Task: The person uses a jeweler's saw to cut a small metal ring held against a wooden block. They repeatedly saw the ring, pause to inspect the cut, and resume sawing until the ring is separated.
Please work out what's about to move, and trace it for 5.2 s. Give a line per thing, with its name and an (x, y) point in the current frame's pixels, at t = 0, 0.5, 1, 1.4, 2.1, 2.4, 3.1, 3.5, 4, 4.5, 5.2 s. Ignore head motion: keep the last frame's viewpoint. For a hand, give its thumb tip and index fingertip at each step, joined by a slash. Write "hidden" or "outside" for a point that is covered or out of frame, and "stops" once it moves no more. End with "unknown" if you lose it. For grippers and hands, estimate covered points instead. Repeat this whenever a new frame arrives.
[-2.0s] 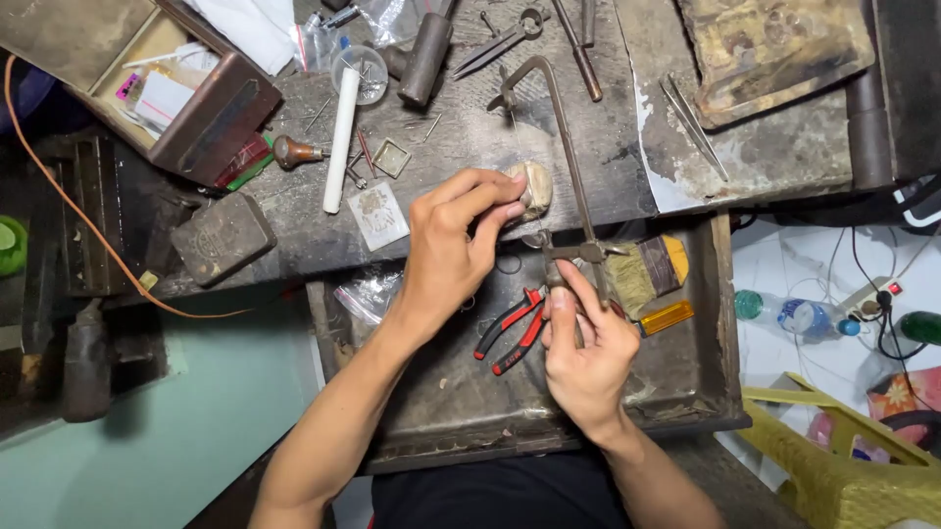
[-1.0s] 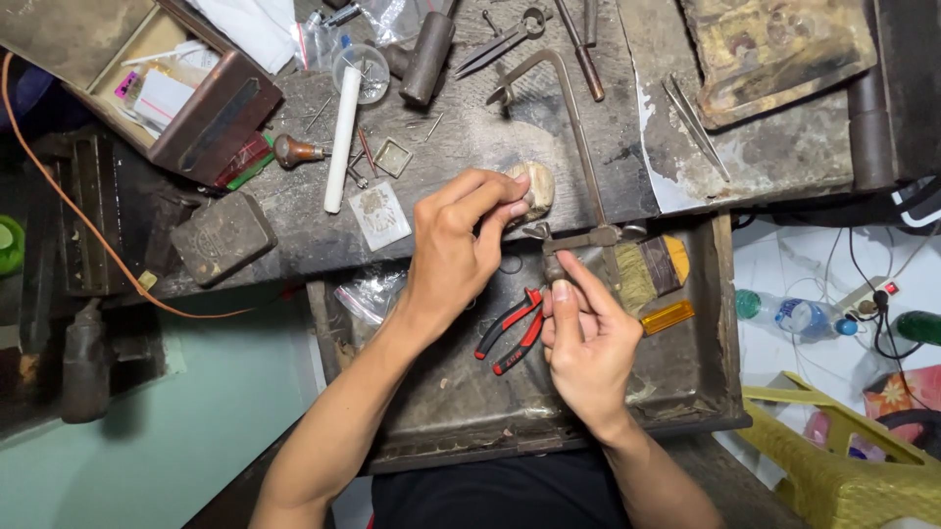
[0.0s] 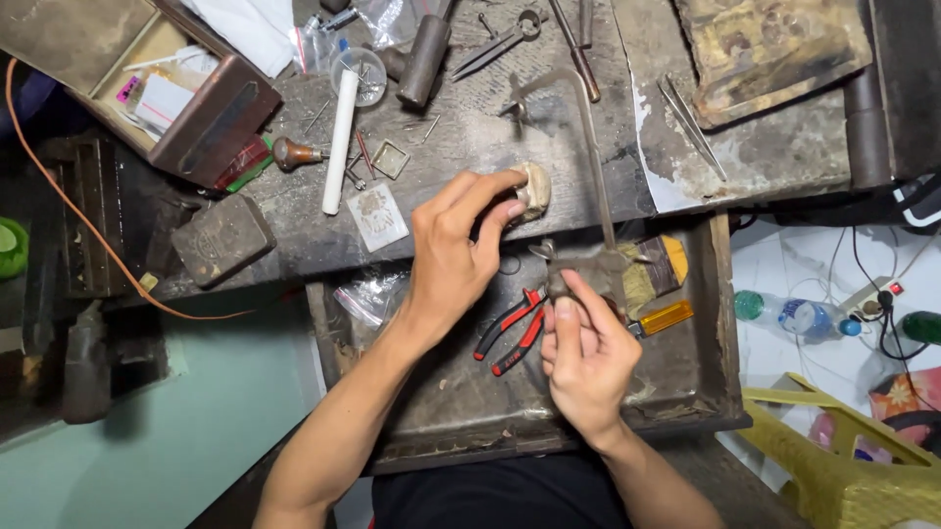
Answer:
jeweler's saw: (600, 188) (592, 173) (593, 173) (586, 204) (589, 185) (583, 185) (590, 229) (584, 172) (584, 172) (577, 215) (582, 174)
left hand: (513, 198)/(523, 178) (525, 198)/(525, 196) (525, 198)/(525, 198) (512, 196)/(515, 201) (514, 197)/(517, 202) (513, 196)/(515, 203) (514, 194)/(514, 200) (525, 198)/(524, 193) stops
right hand: (560, 307)/(566, 272) (559, 291)/(556, 257) (557, 292)/(556, 257) (550, 319)/(556, 288) (555, 304)/(559, 270) (554, 307)/(558, 273) (548, 341)/(561, 314) (557, 290)/(555, 261) (556, 290)/(556, 258) (538, 326)/(546, 297) (555, 293)/(554, 264)

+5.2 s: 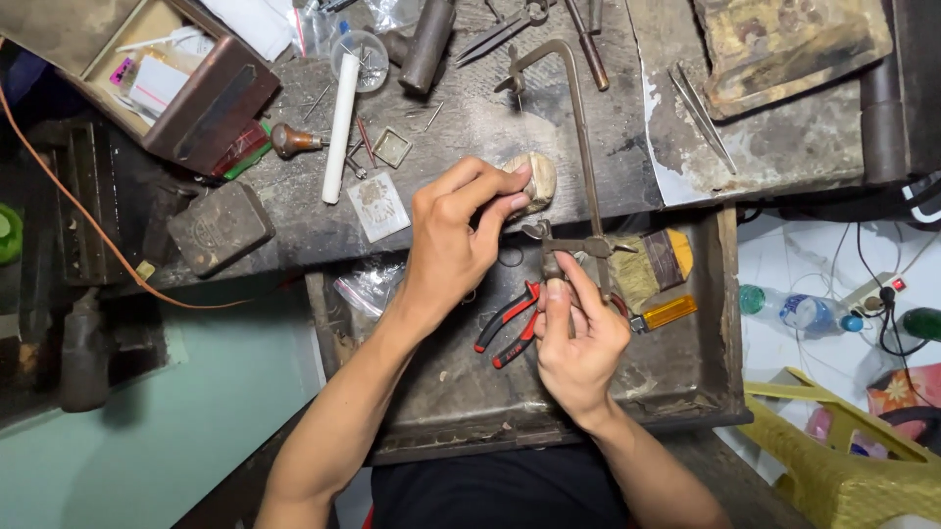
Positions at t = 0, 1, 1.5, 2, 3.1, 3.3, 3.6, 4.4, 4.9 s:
jeweler's saw: (588, 166) (581, 241) (581, 181) (579, 181) (655, 146) (675, 141) (676, 142) (683, 146) (688, 149)
small silver ring: (528, 187) (528, 187) (529, 186) (528, 187) (529, 227) stops
left hand: (530, 191)/(529, 187) (520, 188)/(525, 187) (529, 192)/(528, 190) (530, 192)/(529, 190) (517, 237)/(513, 197) (516, 235)/(512, 200) (517, 235)/(513, 203) (524, 240)/(518, 211) (525, 238)/(519, 211)
right hand: (558, 288)/(557, 258) (543, 337)/(551, 314) (558, 294)/(556, 269) (555, 295)/(555, 269) (535, 235)/(563, 179) (539, 236)/(569, 178) (541, 235)/(569, 181) (541, 237)/(576, 181) (543, 240)/(579, 182)

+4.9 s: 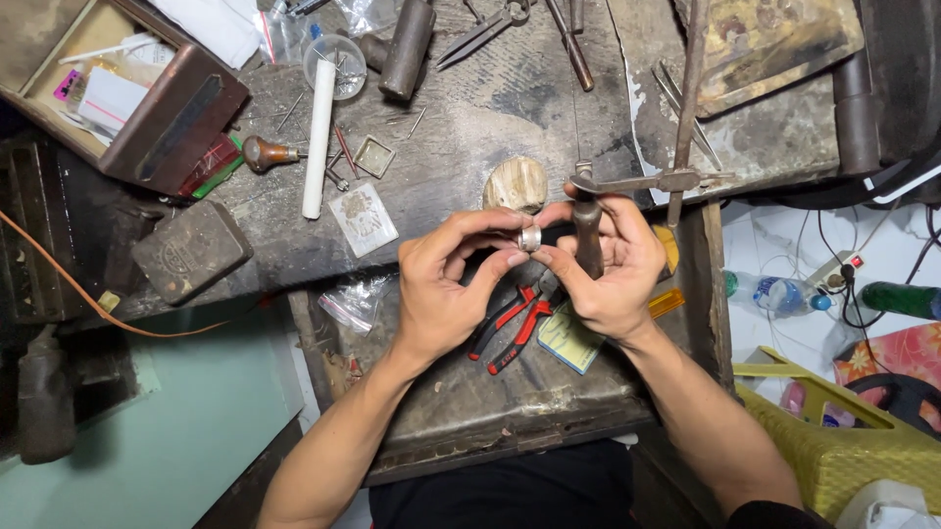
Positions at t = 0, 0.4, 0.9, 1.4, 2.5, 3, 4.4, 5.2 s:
jeweler's saw: (682, 150) (681, 153) (682, 155) (681, 156) (699, 146) (589, 176) (537, 190) (536, 196)
small silver ring: (529, 238) (526, 239) (528, 240) (528, 241) (513, 227) (529, 185) stops
left hand: (525, 249)/(518, 222) (528, 253)/(513, 224) (530, 250)/(514, 223) (528, 248)/(516, 225) (534, 237)/(511, 228) (534, 197)/(529, 173) (532, 192)/(529, 196) (527, 194)/(524, 197)
right hand: (539, 247)/(573, 186) (536, 248)/(571, 187) (536, 248)/(571, 187) (536, 248)/(571, 190) (600, 222)/(600, 194) (584, 300)/(586, 264) (550, 288)/(547, 265) (543, 296)/(535, 290)

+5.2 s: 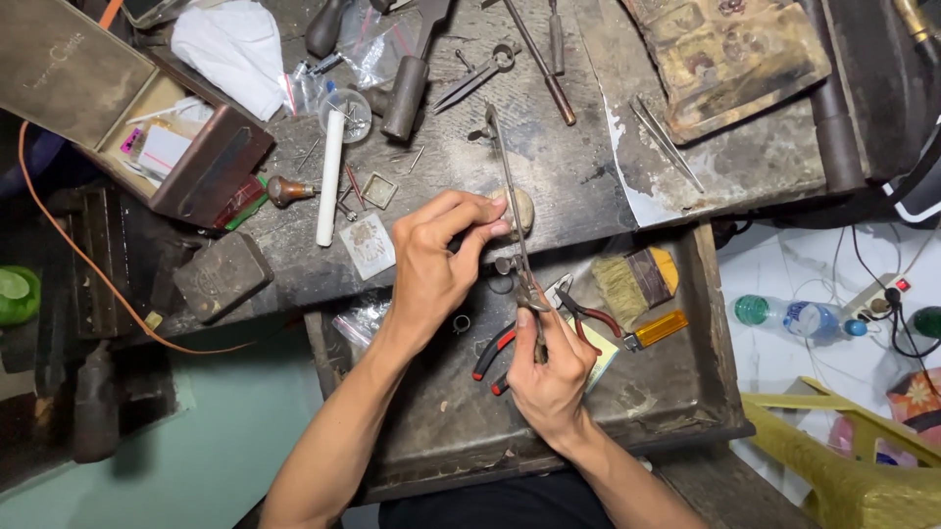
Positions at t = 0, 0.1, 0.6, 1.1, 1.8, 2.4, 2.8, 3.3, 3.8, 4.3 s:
jeweler's saw: (518, 220) (519, 225) (552, 254) (544, 187) (542, 201) (553, 208) (543, 187) (545, 211) (560, 216) (544, 185)
right hand: (526, 313)/(520, 307) (525, 319)/(523, 305) (538, 354)/(541, 324) (539, 296)/(540, 265) (532, 310)/(538, 279) (543, 318)/(550, 287) (543, 297)/(536, 270) (533, 321)/(540, 289) (543, 327)/(548, 298) (544, 300)/(536, 270)

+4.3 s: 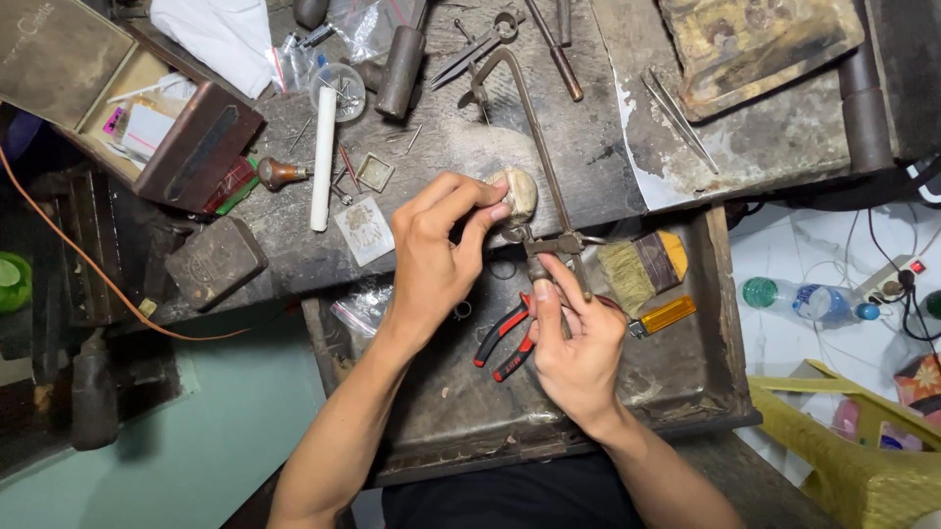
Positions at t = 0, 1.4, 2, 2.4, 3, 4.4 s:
jeweler's saw: (548, 169) (557, 182) (547, 168) (551, 201) (558, 185) (570, 212)
right hand: (547, 289)/(539, 259) (542, 297)/(545, 265) (546, 287)/(540, 258) (537, 316)/(543, 285) (551, 302)/(546, 275) (544, 329)/(552, 298)

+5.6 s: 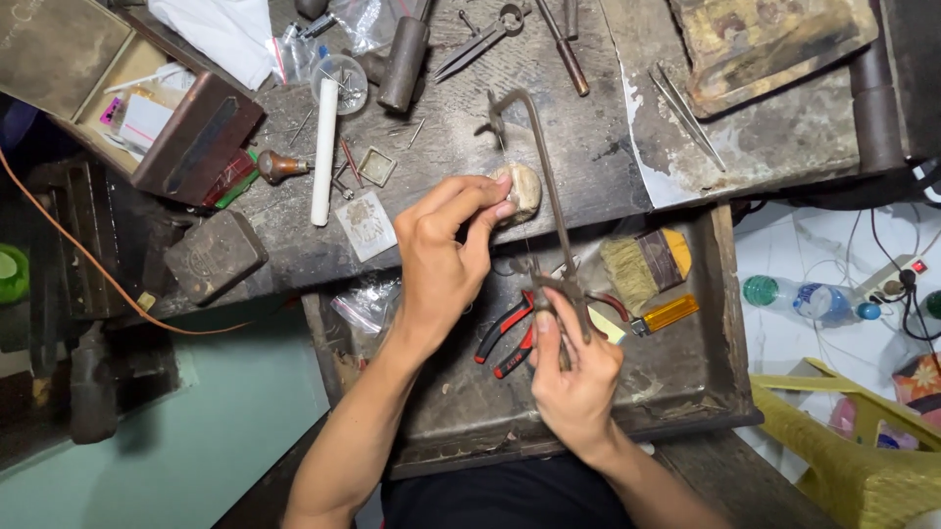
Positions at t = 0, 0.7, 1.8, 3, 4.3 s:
jeweler's saw: (556, 206) (573, 171) (580, 247) (563, 167) (567, 174)
right hand: (539, 324)/(546, 291) (555, 292)/(549, 260) (539, 355)/(550, 323) (550, 290)/(544, 259) (551, 294)/(546, 264)

